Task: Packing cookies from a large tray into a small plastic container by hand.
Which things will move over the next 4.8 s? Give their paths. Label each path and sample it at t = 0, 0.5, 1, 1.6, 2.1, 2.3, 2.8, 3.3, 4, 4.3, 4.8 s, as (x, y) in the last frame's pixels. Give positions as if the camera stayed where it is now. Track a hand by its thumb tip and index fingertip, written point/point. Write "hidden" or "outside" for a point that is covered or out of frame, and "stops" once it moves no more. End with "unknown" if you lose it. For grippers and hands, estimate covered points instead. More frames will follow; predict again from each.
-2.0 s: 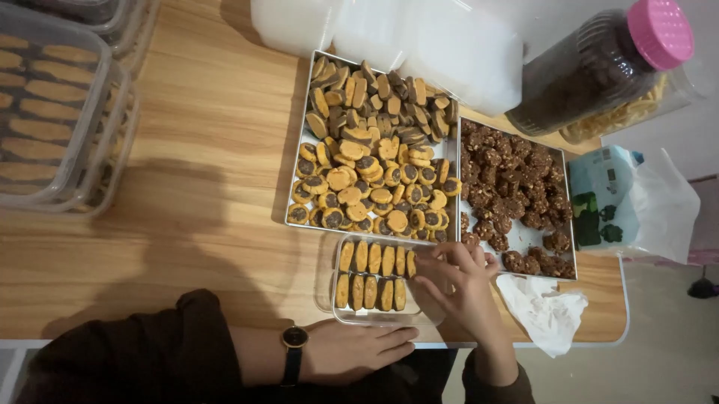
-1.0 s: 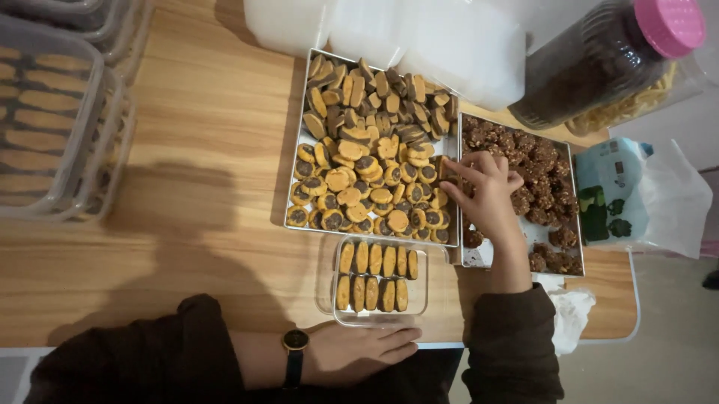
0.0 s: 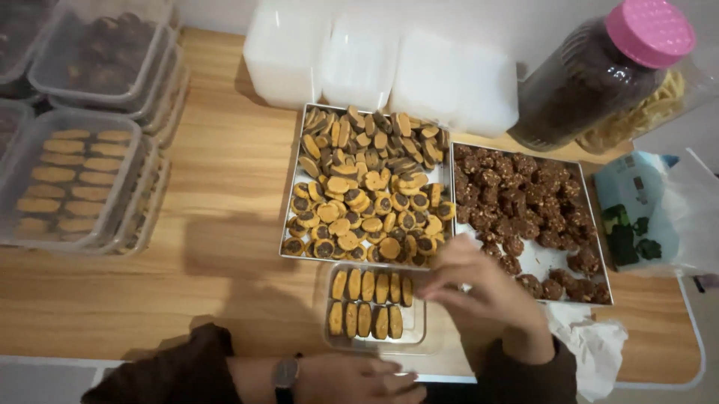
left hand: outside/(415, 398) (237, 155)/(243, 154) (240, 157)/(247, 156) (246, 160)/(252, 159) (250, 161)/(255, 159) (250, 162)/(256, 161) (254, 164)/(260, 163) stops
right hand: (423, 302)/(420, 294) (395, 312)/(415, 316) (403, 292)/(400, 291) (410, 300)/(404, 293) (409, 303)/(397, 294) (409, 303)/(395, 296) (399, 304)/(388, 291) (380, 305)/(363, 280) (360, 319)/(341, 289) (356, 336)/(333, 322) (375, 322)/(364, 319)

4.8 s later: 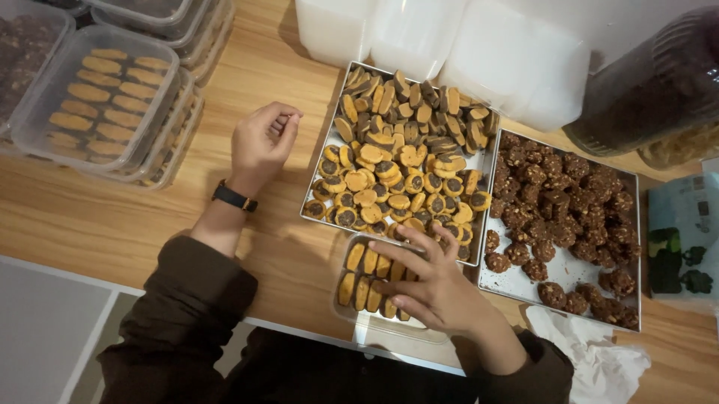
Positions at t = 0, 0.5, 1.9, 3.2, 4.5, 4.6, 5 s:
oblong chocolate-edged cookie: hidden hidden (490, 148) (418, 316) (414, 306) stops
left hand: (295, 118)/(301, 121) (297, 119)/(303, 122) (304, 124)/(307, 126) (308, 130)/(313, 133) stops
right hand: (390, 299)/(377, 294) (400, 289)/(410, 307) (481, 153)/(489, 147) (425, 316)/(427, 313) (411, 329)/(430, 300) (412, 330)/(427, 296) (408, 329)/(419, 297)

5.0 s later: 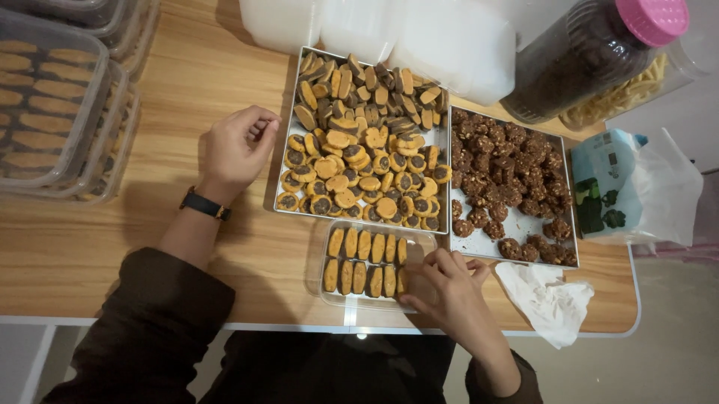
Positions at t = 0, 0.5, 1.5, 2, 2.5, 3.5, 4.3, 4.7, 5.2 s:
oblong chocolate-edged cookie: (427, 118) (427, 118) (427, 118) (427, 118) (431, 113) (425, 266) (415, 260) (415, 260) (410, 255)
left hand: (272, 122)/(278, 126) (274, 123)/(279, 126) (275, 124)/(280, 128) (280, 124)/(279, 122) (283, 125)/(285, 123) (286, 127)/(286, 124) (279, 128)/(285, 129) stops
right hand: (400, 303)/(405, 272) (399, 305)/(415, 282) (390, 300)/(395, 258) (445, 146)/(449, 136) (431, 132)/(436, 116) (440, 264)/(439, 262) (424, 274)/(420, 252) (417, 276)/(421, 255) (433, 294)/(438, 268)

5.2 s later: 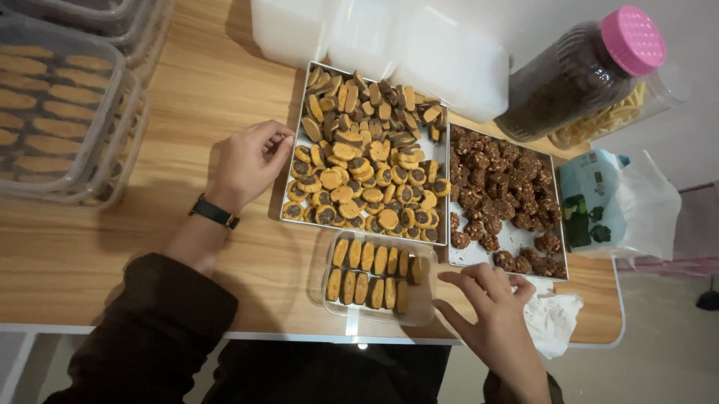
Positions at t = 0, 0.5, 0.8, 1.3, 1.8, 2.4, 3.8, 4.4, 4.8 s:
left hand: (288, 139)/(292, 142) (288, 140)/(292, 141) (293, 139)/(295, 140) (335, 213)/(322, 205) (339, 235)/(326, 228) (332, 192)/(325, 177) (284, 137)/(283, 127) (282, 135)/(281, 130) (278, 135)/(276, 132)
right hand: (437, 304)/(442, 278) (414, 320)/(418, 283) (446, 302)/(438, 280) (429, 282)/(429, 269) (426, 296)/(420, 279) (438, 262)/(438, 243) (430, 294)/(433, 290) (419, 301)/(420, 294) (461, 316)/(453, 298)

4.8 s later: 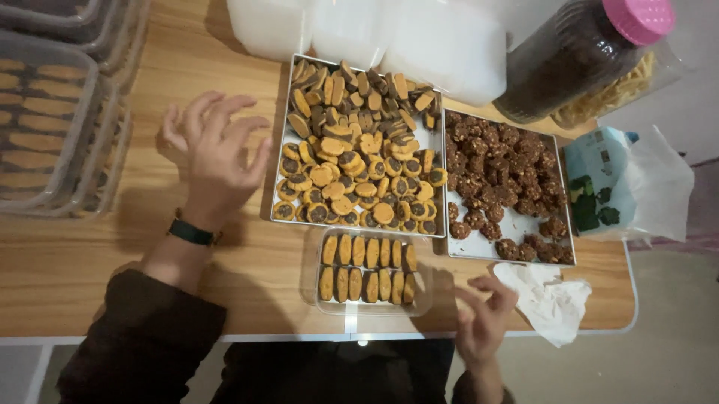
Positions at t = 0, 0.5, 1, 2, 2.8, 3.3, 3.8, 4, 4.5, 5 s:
small clear plastic container: (372, 272) (382, 275) (387, 273) (411, 272) (413, 274) (426, 283) (415, 283) (420, 286) (437, 281) (425, 288)
oblong chocolate-edged cookie: (397, 252) (411, 257) (414, 257) (443, 259) (447, 261) (454, 270) (446, 270) (452, 275) (465, 263) (454, 272)
oblong chocolate-edged cookie: (397, 287) (409, 291) (412, 290) (438, 293) (438, 292) (450, 303) (442, 303) (445, 308) (463, 297) (449, 305)
oblong chocolate-edged cookie: (410, 257) (426, 262) (431, 261) (460, 267) (463, 264) (473, 275) (460, 277) (468, 284) (480, 267) (469, 278)
oblong chocolate-edged cookie: (409, 288) (420, 290) (422, 291) (449, 294) (449, 292) (466, 305) (455, 306) (461, 314) (476, 299) (463, 310)
left hand: (265, 134)/(264, 132) (382, 339)/(379, 272) (372, 319)/(318, 263) (400, 341)/(369, 266) (403, 333)/(365, 253) (403, 323)/(368, 256) (385, 309)/(357, 259) (383, 306)/(362, 258) (398, 322)/(385, 288) (408, 329)/(385, 275)
right hand: (463, 311)/(454, 292) (428, 342)/(422, 304) (484, 312)/(474, 264) (492, 332)/(519, 286) (484, 338)/(511, 293) (501, 349)/(525, 304) (485, 351)/(521, 308) (479, 368)/(523, 325) (507, 355)/(541, 310) (503, 341)/(532, 301)

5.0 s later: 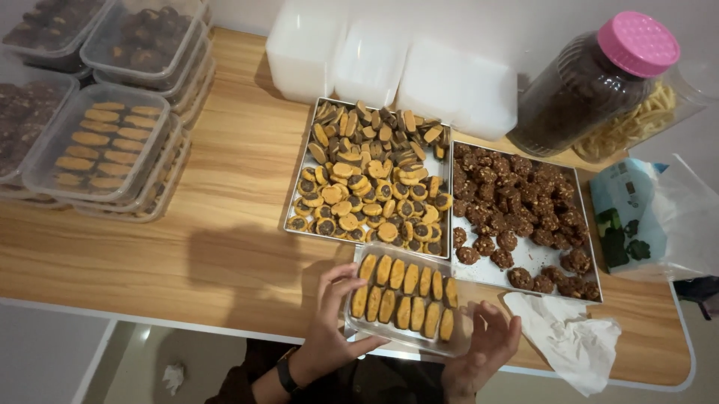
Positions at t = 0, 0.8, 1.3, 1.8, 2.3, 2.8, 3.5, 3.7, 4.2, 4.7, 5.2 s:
small clear plastic container: (407, 299) (394, 296) (391, 293) stops
oblong chocolate-edged cookie: (437, 285) (424, 285) (418, 282) stops
oblong chocolate-edged cookie: (431, 319) (417, 320) (414, 314) stops
oblong chocolate-edged cookie: (452, 292) (437, 293) (432, 284) stops
oblong chocolate-edged cookie: (446, 324) (430, 324) (427, 315) (427, 311) stops
left hand: (388, 338)/(366, 281) (377, 324)/(358, 273) (367, 303)/(357, 271) (341, 299)/(356, 278) (356, 331)/(369, 326) (393, 364)/(392, 357) (411, 400)/(413, 398) (410, 398)/(411, 393) (411, 397)/(409, 395) (397, 360)/(396, 361) (257, 144)/(251, 128)
right hand: (482, 357)/(517, 319) (474, 330)/(496, 291) (463, 321)/(486, 284) (459, 315)/(492, 283) (480, 338)/(524, 312) (481, 338)/(524, 311) (439, 318)/(440, 315) (438, 313)/(439, 300) (433, 314)/(434, 306) (431, 321)/(431, 329) (432, 318)/(436, 312)

